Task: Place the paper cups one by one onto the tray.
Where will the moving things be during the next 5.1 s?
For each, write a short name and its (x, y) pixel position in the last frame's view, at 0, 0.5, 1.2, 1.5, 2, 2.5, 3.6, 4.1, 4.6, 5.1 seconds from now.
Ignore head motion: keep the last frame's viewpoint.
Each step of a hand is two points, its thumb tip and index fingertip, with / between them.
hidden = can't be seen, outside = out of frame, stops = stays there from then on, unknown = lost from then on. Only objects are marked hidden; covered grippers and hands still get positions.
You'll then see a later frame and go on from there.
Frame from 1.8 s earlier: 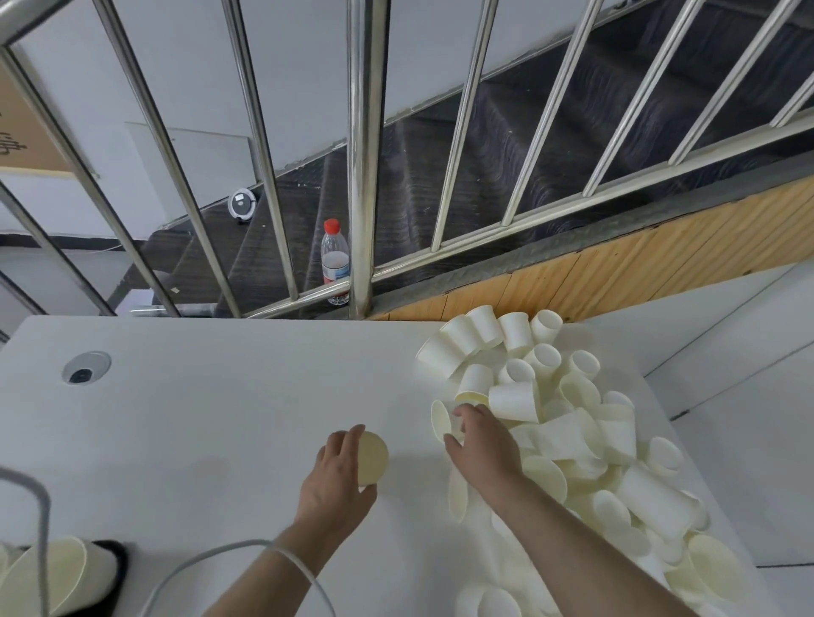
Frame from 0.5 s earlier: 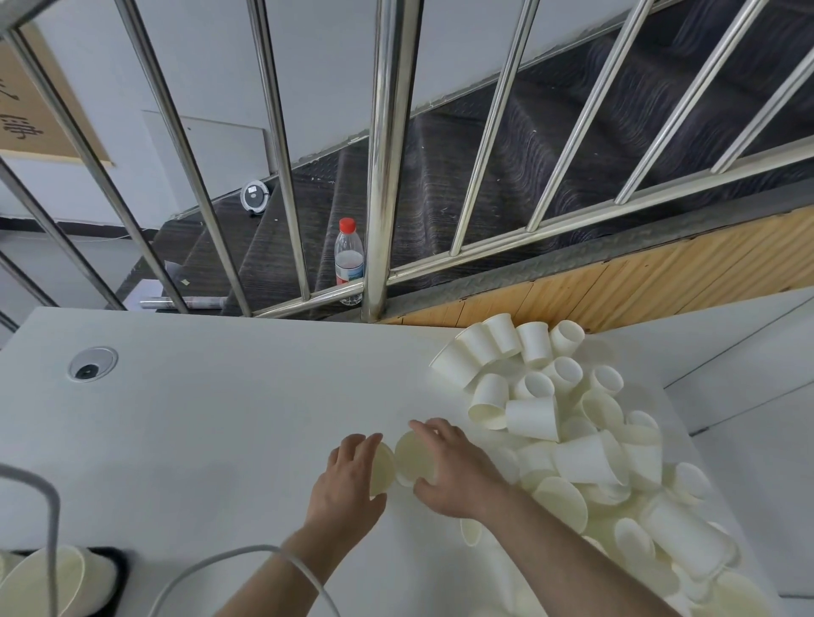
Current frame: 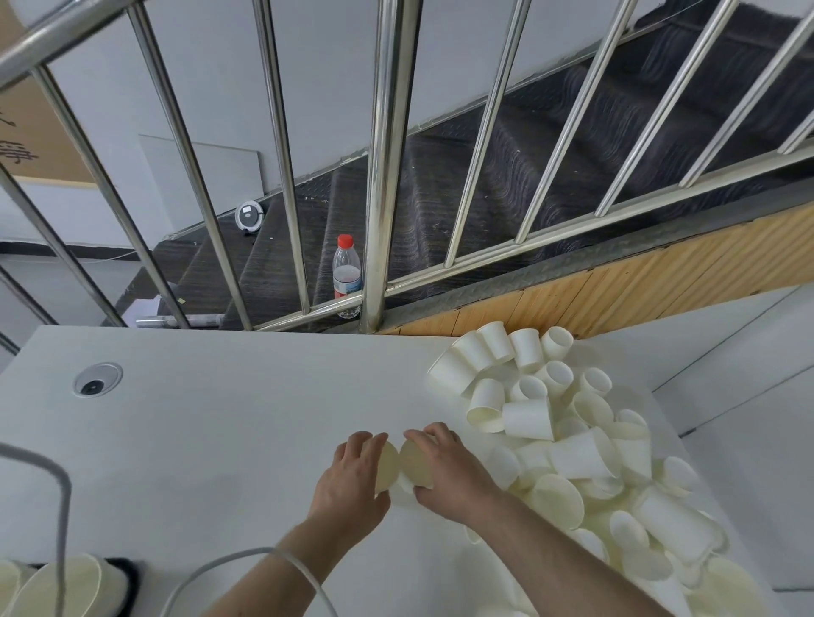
white paper cup: (383, 467) (342, 531) outside outside outside outside outside stops
white paper cup: (417, 463) (388, 505) (187, 576) (50, 567) outside (6, 556) outside stops
left hand: (386, 481)/(385, 426) (345, 588)/(337, 504) outside outside outside outside outside/(14, 536) (324, 584)/(323, 492) (439, 399)/(431, 348) (434, 371)/(428, 332)
right hand: (416, 482)/(405, 427) (385, 576)/(366, 493) outside outside outside outside outside/(119, 544) (458, 590)/(473, 485) (486, 426)/(493, 373) (453, 380)/(460, 350)

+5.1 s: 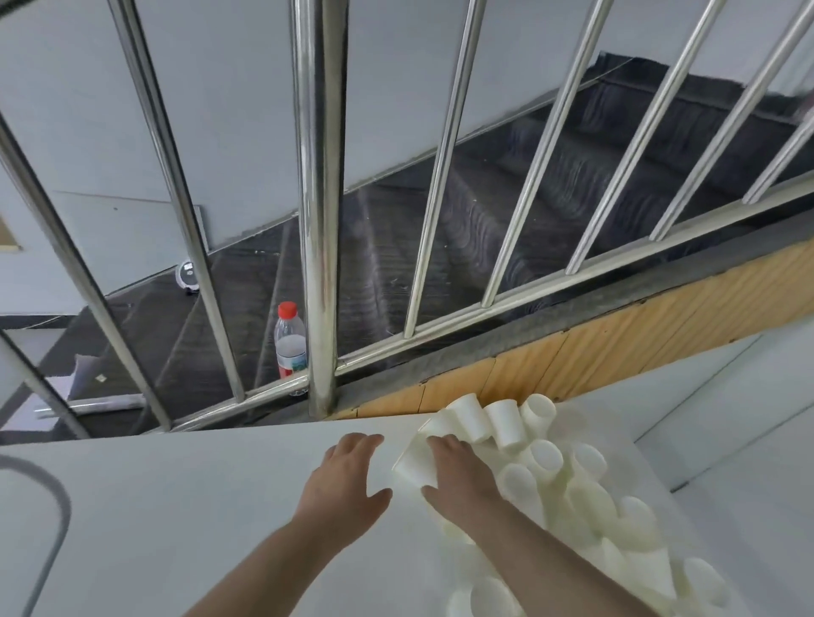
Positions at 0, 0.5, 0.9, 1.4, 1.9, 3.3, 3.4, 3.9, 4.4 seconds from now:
white paper cup: (417, 462) (385, 454) (357, 449) (347, 468) (344, 470) outside outside hidden hidden
white paper cup: (443, 429) (443, 429) (443, 429) (427, 439) (413, 450) outside outside hidden hidden
left hand: (394, 480)/(385, 425) (392, 451)/(368, 414) (374, 456)/(357, 410) (352, 477)/(352, 425) (353, 480)/(348, 425) outside outside unknown
right hand: (421, 478)/(426, 436) (384, 477)/(393, 433) (388, 471)/(390, 422) (420, 452)/(422, 408) (404, 469)/(409, 418) outside outside unknown

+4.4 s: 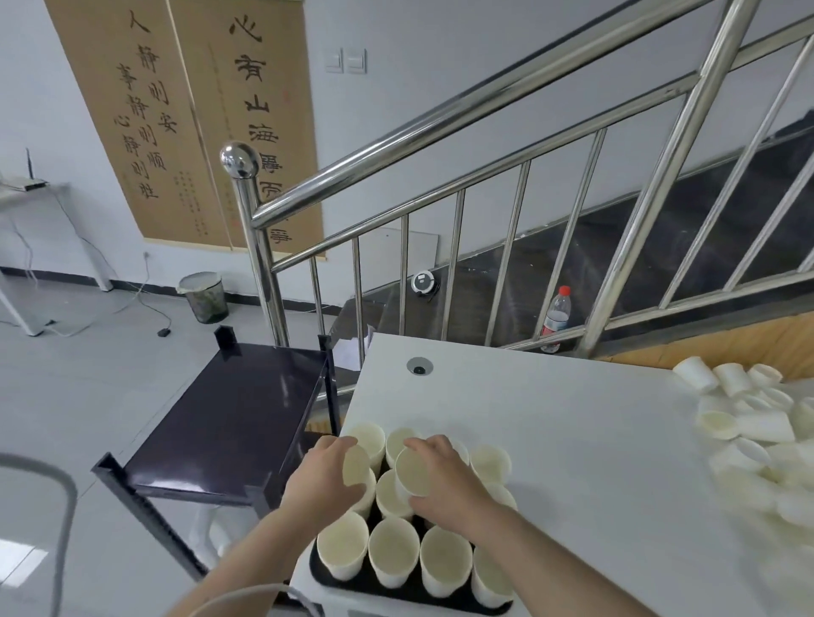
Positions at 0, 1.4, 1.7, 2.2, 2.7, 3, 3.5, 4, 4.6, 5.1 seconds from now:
white paper cup: (354, 468) (357, 484) (345, 485) stops
white paper cup: (413, 472) (394, 488) (401, 491) (412, 496) stops
white paper cup: (696, 375) (696, 375) (696, 375) (696, 375) (696, 375) (696, 375) (696, 375) (689, 374) (668, 370) (641, 390)
left hand: (361, 477)/(354, 430) (365, 482)/(360, 447) (430, 464)/(423, 429) (667, 497)/(649, 455) (753, 462)/(735, 430) (729, 416)/(713, 392) (695, 379)/(682, 362) (674, 368)/(661, 353) (695, 363)/(660, 347) (659, 395)/(632, 366)
right hand: (418, 495)/(403, 440) (397, 498)/(399, 453) (467, 482)/(462, 436) (736, 524)/(731, 471) outside (777, 441)/(777, 412) (723, 388)/(725, 373) (694, 380)/(703, 362) (675, 381)/(672, 358) (721, 412)/(704, 401)

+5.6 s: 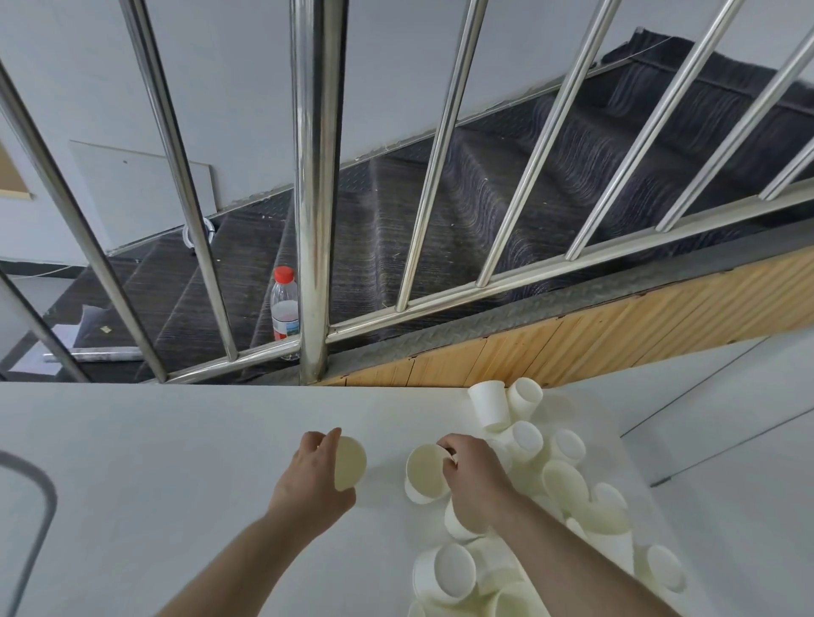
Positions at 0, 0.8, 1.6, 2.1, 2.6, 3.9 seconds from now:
white paper cup: (345, 462) (354, 472) outside outside outside outside
white paper cup: (427, 472) (421, 472) outside outside outside outside
left hand: (352, 481)/(337, 419) (357, 492)/(349, 424) outside/(224, 573) outside outside outside
right hand: (451, 456)/(438, 460) (417, 490)/(408, 434) outside/(354, 567) outside outside outside

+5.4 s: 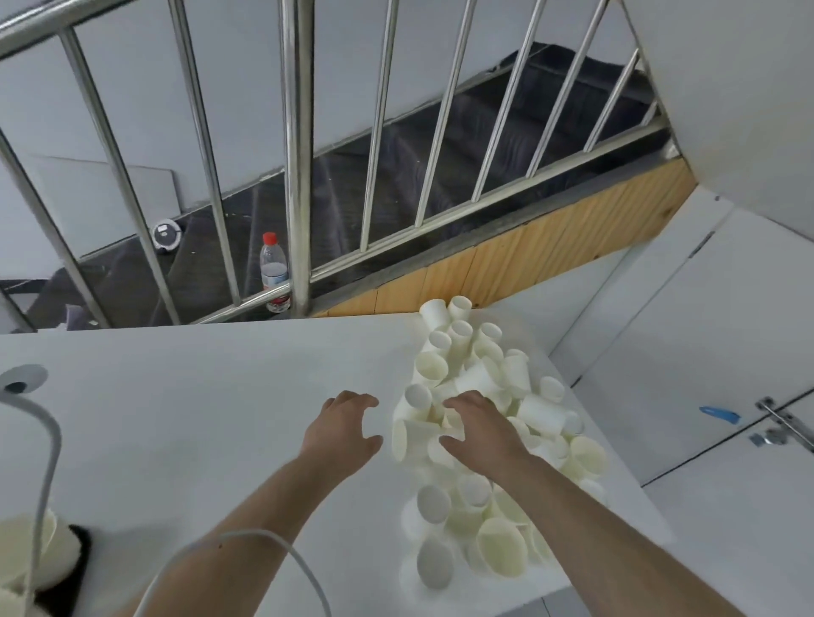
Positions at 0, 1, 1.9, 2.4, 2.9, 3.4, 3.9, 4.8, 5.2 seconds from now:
white paper cup: hidden (464, 357) (347, 385) (342, 386) (360, 365) (360, 365) (340, 393) (320, 413) (250, 526)
white paper cup: (413, 403) (413, 403) (417, 402) (400, 384) (374, 374) (377, 385) (380, 407) (375, 411) (325, 489)
left hand: (378, 428)/(375, 391) (415, 385)/(403, 347) (341, 415)/(334, 376) (359, 412)/(332, 363) (376, 384)/(360, 345) (382, 391)/(369, 344) (338, 418)/(337, 375) (321, 431)/(310, 376) (247, 561)/(230, 475)
right hand: (440, 432)/(445, 398) (453, 365)/(450, 367) (411, 401)/(410, 377) (400, 372)/(403, 351) (394, 350)/(395, 344) (394, 368)/(389, 363) (384, 390)/(384, 369) (367, 423)/(358, 375) (310, 538)/(299, 465)

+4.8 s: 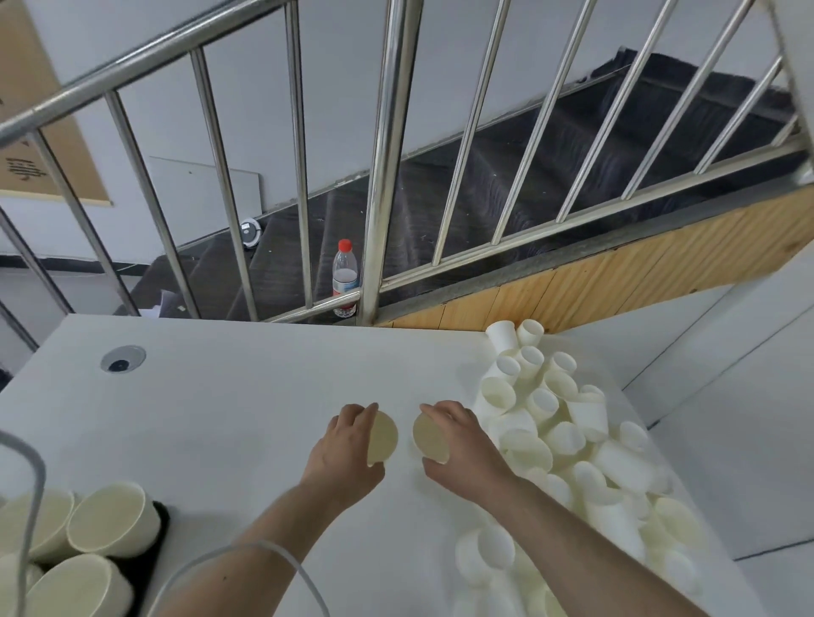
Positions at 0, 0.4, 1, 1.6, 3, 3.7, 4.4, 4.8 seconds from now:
white paper cup: (379, 436) (302, 552) outside outside outside outside hidden hidden
white paper cup: (431, 436) (376, 521) (104, 602) outside outside outside hidden hidden
left hand: (379, 456)/(373, 395) (299, 596)/(290, 499) outside outside outside outside/(353, 562) (457, 500)/(452, 448) (468, 490)/(459, 433)
right hand: (427, 454)/(421, 400) (363, 582)/(358, 497) outside outside outside outside/(448, 560) (514, 515)/(540, 455) (512, 507)/(526, 452)

